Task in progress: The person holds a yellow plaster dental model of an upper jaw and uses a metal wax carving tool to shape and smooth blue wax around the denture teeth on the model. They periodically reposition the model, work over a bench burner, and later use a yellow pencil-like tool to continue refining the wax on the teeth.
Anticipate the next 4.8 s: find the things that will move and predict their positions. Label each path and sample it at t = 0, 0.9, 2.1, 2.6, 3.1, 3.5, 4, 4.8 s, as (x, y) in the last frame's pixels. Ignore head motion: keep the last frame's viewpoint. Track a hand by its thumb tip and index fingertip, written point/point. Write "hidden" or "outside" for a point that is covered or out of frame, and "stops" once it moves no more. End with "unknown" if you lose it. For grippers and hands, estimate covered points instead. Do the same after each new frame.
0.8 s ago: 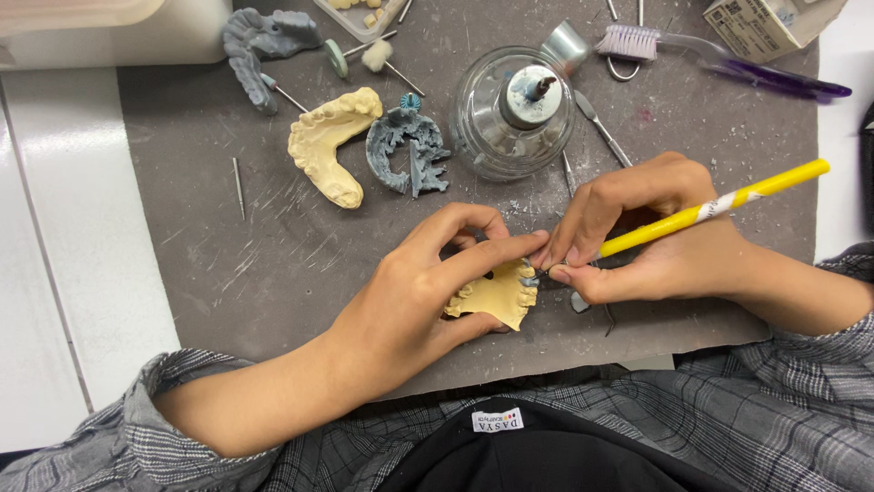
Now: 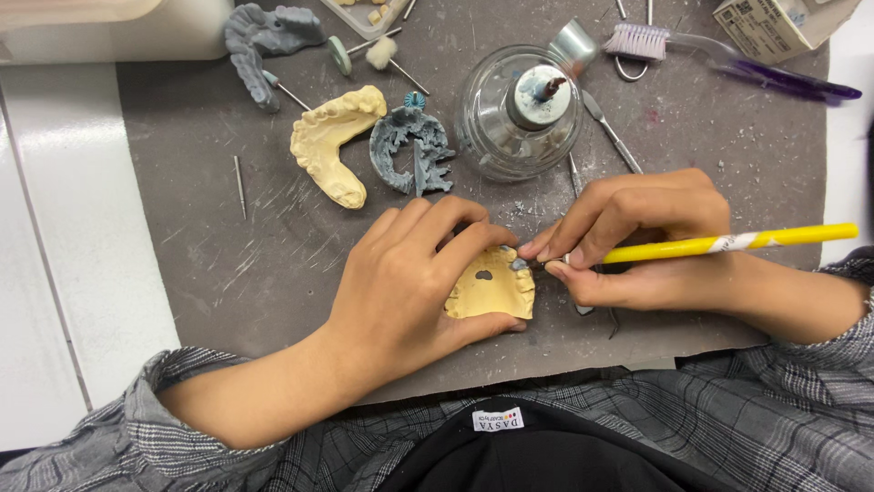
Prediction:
yellow upper jaw plaster model with blue wax: (492, 286) (486, 286) (492, 289) (492, 289) (497, 289) (495, 309) (501, 315) (515, 295)
yellow pencil-like carving tool: (696, 246) (679, 256) (680, 246) (674, 257) (694, 228) (734, 228) (745, 239) (735, 241)
left hand: (512, 327)/(503, 245) (510, 327)/(493, 245) (520, 328)/(489, 246) (518, 327)/(487, 248) (536, 335)/(494, 245) (495, 284)/(473, 269) (458, 333)/(505, 246) (477, 341)/(530, 239)
right hand: (560, 270)/(591, 263) (549, 279)/(573, 267) (545, 263)/(576, 259) (542, 273)/(570, 266) (563, 262)/(594, 248) (582, 236)/(614, 220) (589, 245)/(624, 222) (595, 242)/(628, 209)

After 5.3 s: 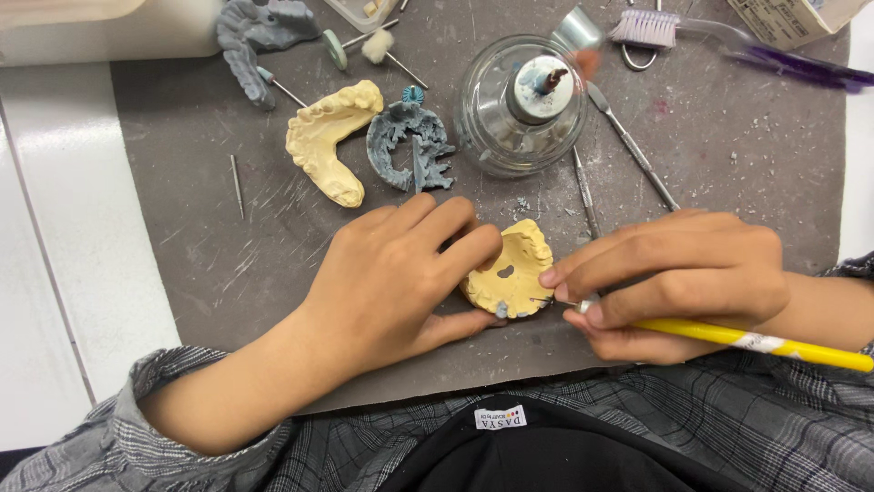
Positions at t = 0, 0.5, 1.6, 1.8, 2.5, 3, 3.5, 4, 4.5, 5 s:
yellow upper jaw plaster model with blue wax: (509, 271) (506, 259) (492, 277) stops
yellow pencil-like carving tool: (710, 333) (680, 323) (688, 329) (683, 335) (684, 334) (689, 326) (687, 329) (686, 334) (692, 328) (686, 340)
left hand: (486, 321)/(483, 250) (485, 313)/(477, 250) (493, 323)/(489, 226) (493, 323)/(489, 226) (496, 322)/(494, 225) stops
right hand: (573, 318)/(590, 304) (559, 318)/(571, 310) (554, 311)/(581, 305) (551, 312)/(590, 308) (559, 305)/(612, 303) (561, 307)/(607, 302) (559, 298)/(620, 298) (560, 303)/(626, 298) (563, 305)/(620, 301) (560, 305)/(616, 302)

